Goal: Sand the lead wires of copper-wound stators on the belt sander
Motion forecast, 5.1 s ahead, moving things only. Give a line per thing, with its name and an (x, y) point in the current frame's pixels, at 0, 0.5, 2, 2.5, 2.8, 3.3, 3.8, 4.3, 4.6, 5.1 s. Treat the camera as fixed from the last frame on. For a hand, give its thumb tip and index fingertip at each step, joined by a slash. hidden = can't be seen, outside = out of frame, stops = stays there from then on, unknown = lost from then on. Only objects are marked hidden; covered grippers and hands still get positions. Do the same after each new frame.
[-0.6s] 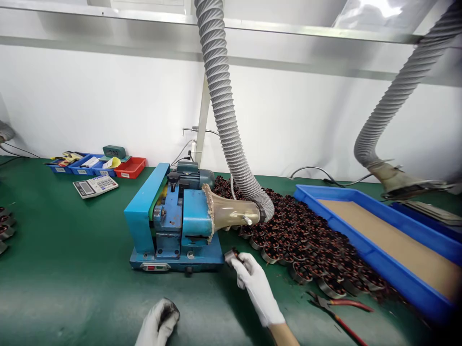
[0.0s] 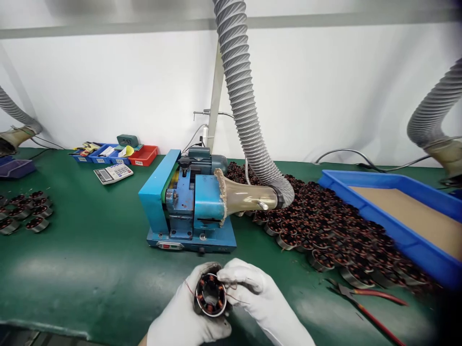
copper-wound stator: (210, 294) (223, 319) (211, 235) (217, 275) (213, 278) (211, 264) (213, 232) (217, 267) (207, 269) (217, 288)
left hand: (225, 334)/(223, 269) (234, 337)/(226, 284) (215, 239)/(208, 223) (217, 294)/(209, 255) (214, 288)/(204, 252) (215, 271)/(205, 248) (219, 238)/(209, 225) (218, 278)/(207, 245) (217, 294)/(204, 244) (221, 305)/(212, 266)
right hand: (224, 292)/(219, 286) (226, 281)/(228, 283) (211, 228)/(204, 226) (219, 254)/(220, 273) (219, 253)/(213, 248) (213, 247)/(211, 242) (209, 228)/(206, 226) (216, 264)/(212, 252) (228, 277)/(223, 258) (251, 246)/(246, 247)

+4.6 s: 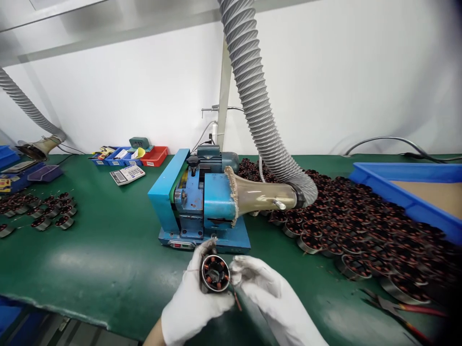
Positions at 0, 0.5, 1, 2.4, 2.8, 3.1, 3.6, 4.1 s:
copper-wound stator: (215, 273) (223, 294) (221, 283) (182, 264) (139, 245) (118, 235) (74, 216) (74, 216)
copper-wound stator: hidden hidden hidden hidden hidden hidden (247, 290) (222, 304)
left hand: (230, 298)/(215, 245) (234, 310)/(223, 268) (231, 295)/(220, 262) (168, 252)/(194, 253) unknown
right hand: (241, 281)/(235, 261) (265, 250)/(260, 251) (261, 238)/(257, 233) (238, 264)/(228, 263) (254, 227)/(257, 215) (248, 214)/(251, 212) (249, 310)/(255, 310) (253, 274)/(245, 270)

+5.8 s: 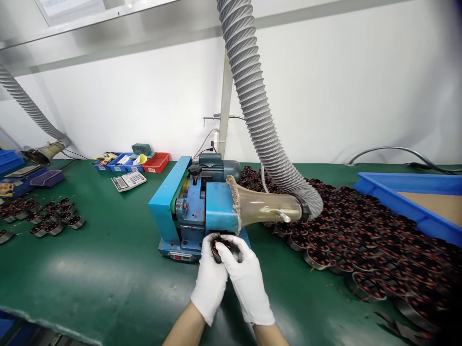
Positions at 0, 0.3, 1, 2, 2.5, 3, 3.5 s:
copper-wound stator: (222, 249) (224, 248) (223, 299) (223, 249) (230, 312) (233, 315) (238, 318)
left hand: (229, 252)/(219, 235) (231, 247)/(222, 233) (236, 303)/(222, 269) (238, 244)/(225, 234) (240, 316)/(228, 271) (243, 331)/(233, 279) (240, 326)/(237, 289)
right hand: (218, 242)/(218, 238) (221, 239)/(221, 236) (254, 253)/(250, 249) (226, 237)/(221, 236) (244, 285)/(237, 269) (242, 287)/(245, 295) (237, 264)/(235, 266)

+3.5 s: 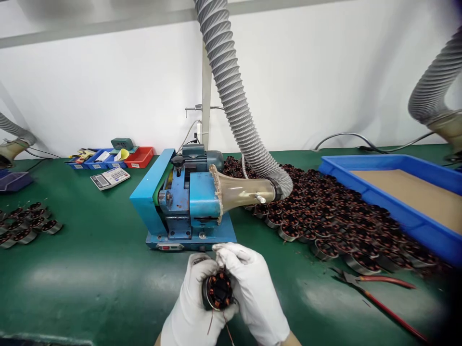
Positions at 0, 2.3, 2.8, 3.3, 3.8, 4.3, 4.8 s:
copper-wound stator: (217, 290) hidden hidden (29, 240) stops
copper-wound stator: hidden (265, 215) (248, 248) (215, 289) (206, 264) (206, 232) (210, 266)
right hand: (219, 245)/(218, 247) (258, 221)/(258, 207) (249, 253)/(247, 253) (213, 268)/(211, 259) (216, 246)/(215, 239) (210, 225)/(204, 225) (218, 257)/(211, 248)

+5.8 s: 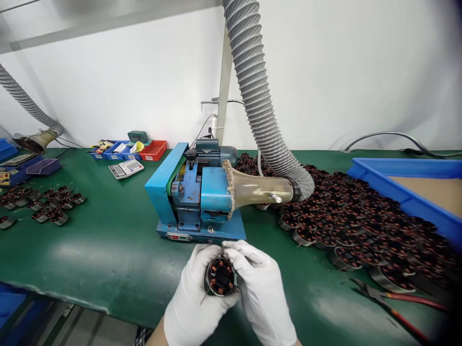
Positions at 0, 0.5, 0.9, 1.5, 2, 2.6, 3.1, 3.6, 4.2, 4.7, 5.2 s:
copper-wound stator: (220, 277) (213, 243) (214, 233) (217, 227) (216, 272) (214, 268) (215, 228) (214, 252) (162, 262) hidden hidden
left hand: (228, 289)/(221, 249) (216, 246)/(214, 227) (218, 239)/(214, 222) (221, 232)/(219, 217) (229, 284)/(220, 251) (223, 278)/(212, 250) (225, 230)/(216, 218) (231, 259)/(216, 237) (152, 250)/(175, 262) unknown
right hand: (226, 249)/(224, 246) (215, 238)/(211, 231) (216, 225)/(209, 223) (219, 219)/(211, 219) (227, 251)/(227, 266) (249, 228)/(246, 222) (219, 223)/(213, 219) (221, 249)/(215, 242) (211, 259)/(206, 264) (277, 253)/(277, 247) (267, 253)/(268, 258)

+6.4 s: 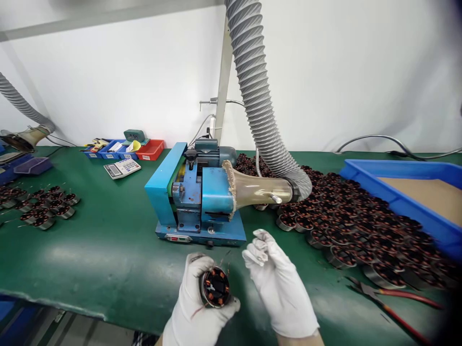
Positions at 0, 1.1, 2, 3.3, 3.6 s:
copper-wound stator: (215, 286) (217, 231) (219, 260) (218, 228) (219, 257)
left hand: (224, 299)/(213, 263) (225, 235)/(217, 220) (225, 266)/(216, 238) (231, 230)/(219, 217) (228, 259)/(217, 236)
right hand: (253, 243)/(247, 239) (222, 224)/(214, 222) (221, 246)/(216, 242) (221, 222)/(216, 219) (221, 249)/(217, 243)

